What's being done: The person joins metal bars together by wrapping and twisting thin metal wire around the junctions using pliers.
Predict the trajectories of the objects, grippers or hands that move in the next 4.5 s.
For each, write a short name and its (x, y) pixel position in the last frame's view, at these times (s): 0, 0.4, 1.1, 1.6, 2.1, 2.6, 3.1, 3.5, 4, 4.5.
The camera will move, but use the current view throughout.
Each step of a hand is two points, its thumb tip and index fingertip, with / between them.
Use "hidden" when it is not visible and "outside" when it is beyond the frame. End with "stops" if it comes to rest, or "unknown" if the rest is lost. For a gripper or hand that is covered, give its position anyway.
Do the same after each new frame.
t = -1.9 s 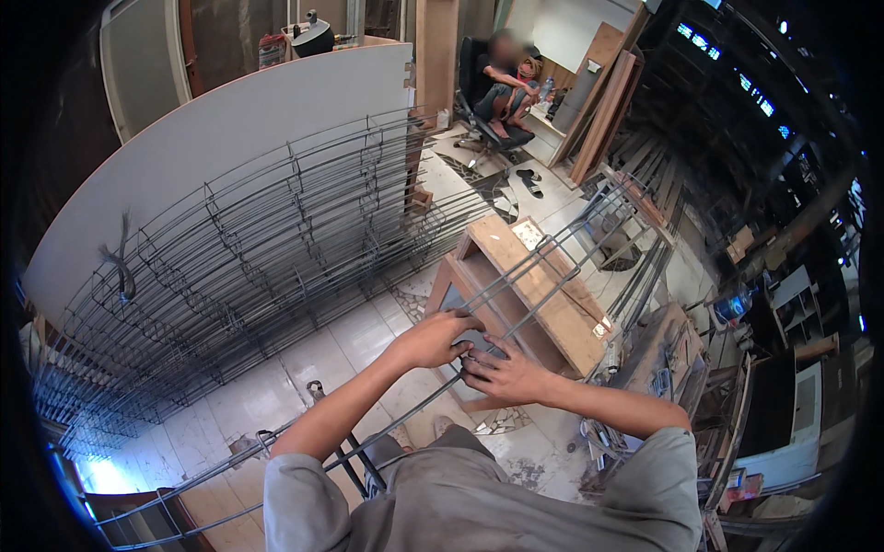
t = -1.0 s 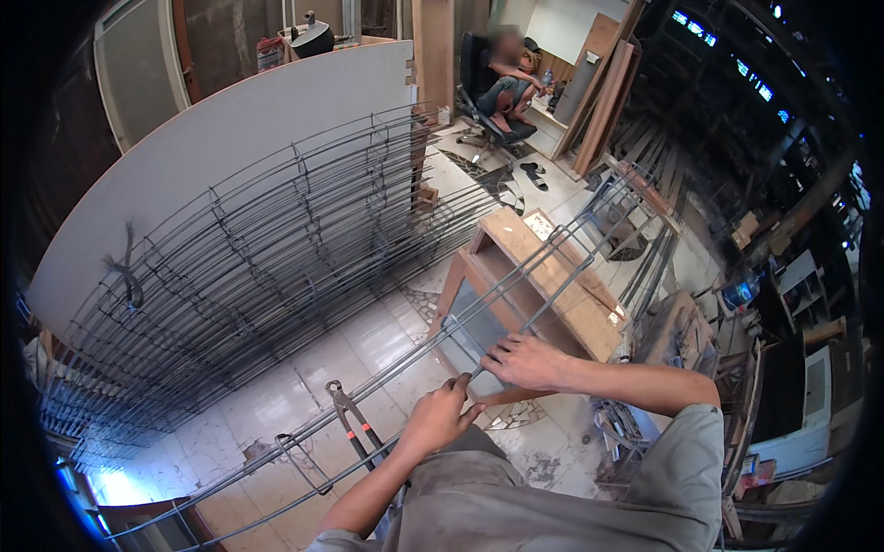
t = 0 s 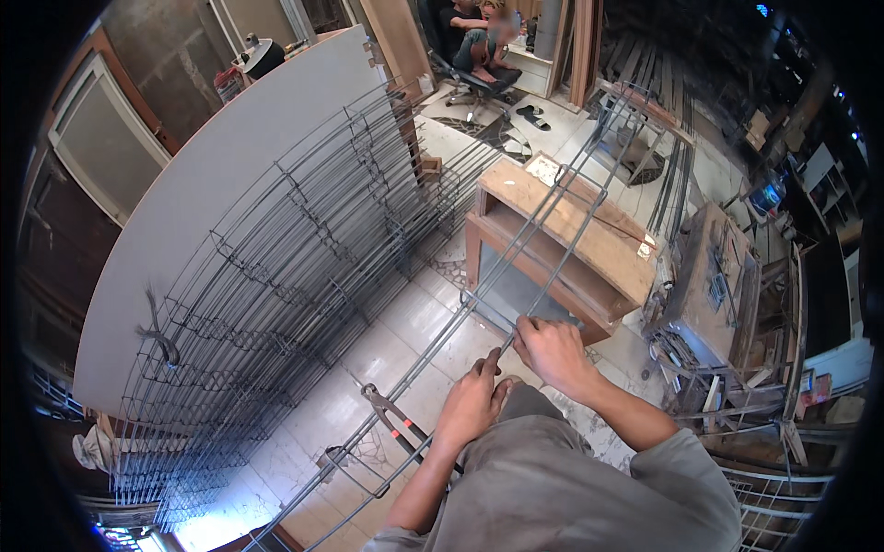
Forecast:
pliers with black and orange handles: (402, 428) (402, 428) (402, 429) (402, 429) (431, 439) (539, 467) (626, 406) (589, 312) (562, 300) (555, 307)
left hand: (510, 383)/(497, 351) (514, 389)/(496, 352) (452, 474)/(428, 444) (479, 522)/(467, 494) (497, 524)/(487, 498) (506, 498)/(494, 472) (512, 354)/(497, 326) (534, 362)/(514, 333) (536, 365)/(505, 322) (540, 365)/(508, 325)
right hand: (520, 337)/(530, 331) (520, 337)/(530, 330) (424, 441)/(413, 447) (407, 442)/(411, 453) (428, 440)/(433, 456) (539, 475)/(536, 469) (636, 427)/(630, 393) (645, 326)/(618, 309) (625, 306)/(601, 295) (610, 312)/(594, 300)

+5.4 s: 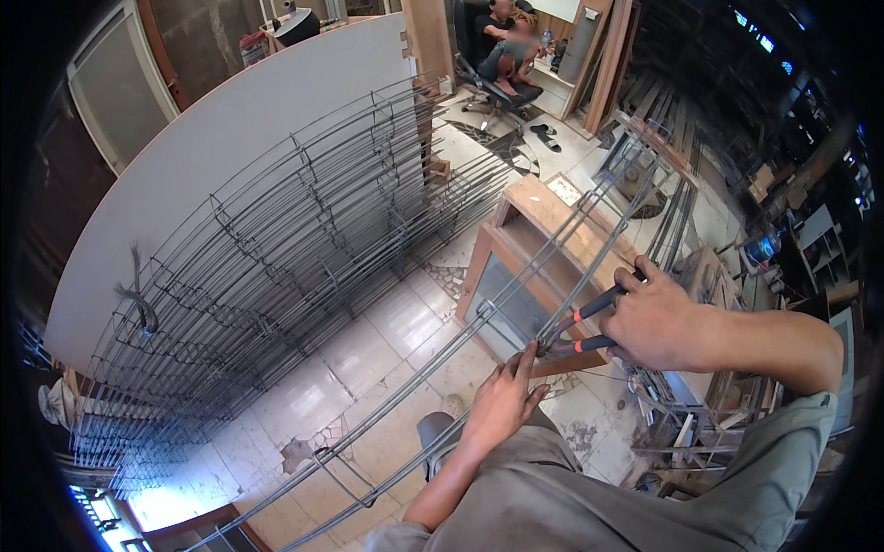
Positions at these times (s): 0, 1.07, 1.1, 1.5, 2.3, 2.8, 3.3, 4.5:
pliers with black and orange handles: (579, 331) (580, 329) (580, 328) (582, 324) (578, 326) (567, 319) (581, 316) (585, 307)
left hand: (546, 389)/(529, 342) (548, 389)/(522, 342) (548, 390)/(523, 342) (550, 389)/(527, 341) (597, 332)/(596, 298) (595, 317)/(588, 301) (514, 355)/(503, 334) (538, 362)/(526, 359)
right hand: (620, 347)/(632, 332) (633, 336)/(630, 312) (634, 334)/(629, 310) (631, 328)/(631, 304) (608, 330)/(619, 309) (603, 301)/(575, 303) (623, 317)/(623, 276) (616, 296)/(611, 274)

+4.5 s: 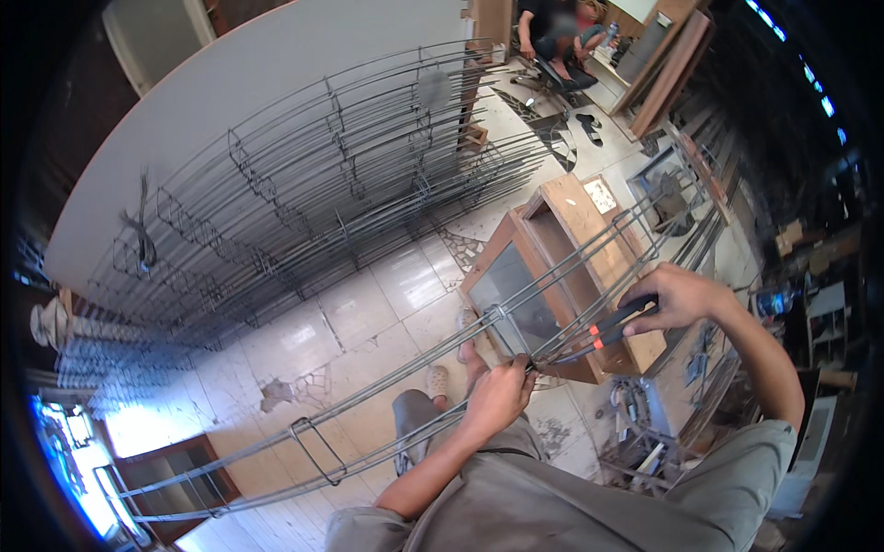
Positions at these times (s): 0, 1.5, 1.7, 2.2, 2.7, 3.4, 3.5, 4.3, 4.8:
pliers with black and orange handles: (595, 337) (598, 335) (599, 340) (591, 340) (591, 345) (600, 357) stops
left hand: (534, 376)/(522, 368) (604, 346)/(588, 325) (609, 348)/(591, 331) (606, 345)/(592, 328) (613, 347)/(600, 332) (544, 377)/(529, 358) (544, 382)/(529, 358) (614, 363)/(612, 334) (616, 363)/(610, 323)
right hand: (630, 337)/(630, 309) (628, 336)/(632, 312) (629, 341)/(642, 318) (623, 340)/(631, 307) (652, 319)/(623, 323) (650, 383)/(646, 336) (651, 381)/(647, 340) (625, 381)/(659, 348) (646, 354)/(624, 333)

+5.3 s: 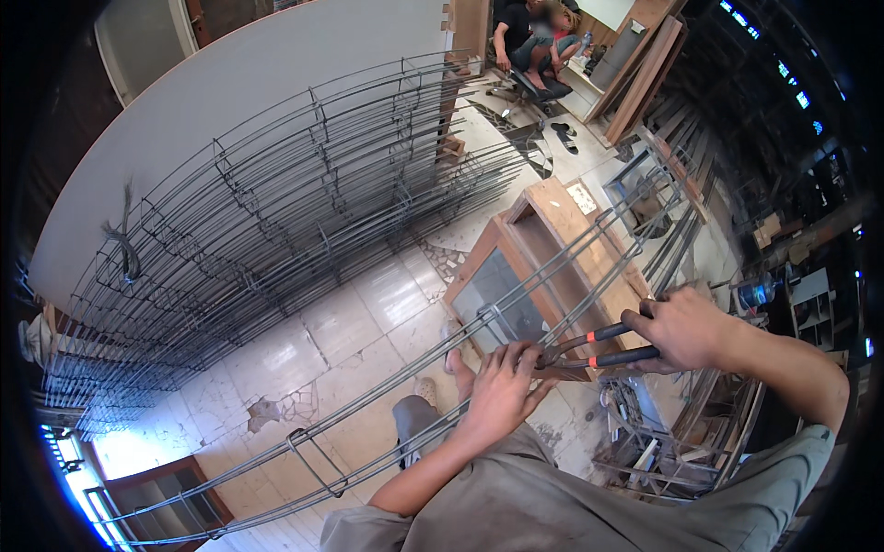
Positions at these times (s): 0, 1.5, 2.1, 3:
pliers with black and orange handles: (593, 349) (599, 332) (600, 326) (634, 361)
left hand: (554, 382)/(541, 347) (609, 345)/(595, 311) (603, 331)/(598, 308) (656, 390)/(651, 362)
right hand: (643, 364)/(641, 319) (663, 300)/(648, 279) (654, 313)/(633, 289) (690, 358)/(685, 339)

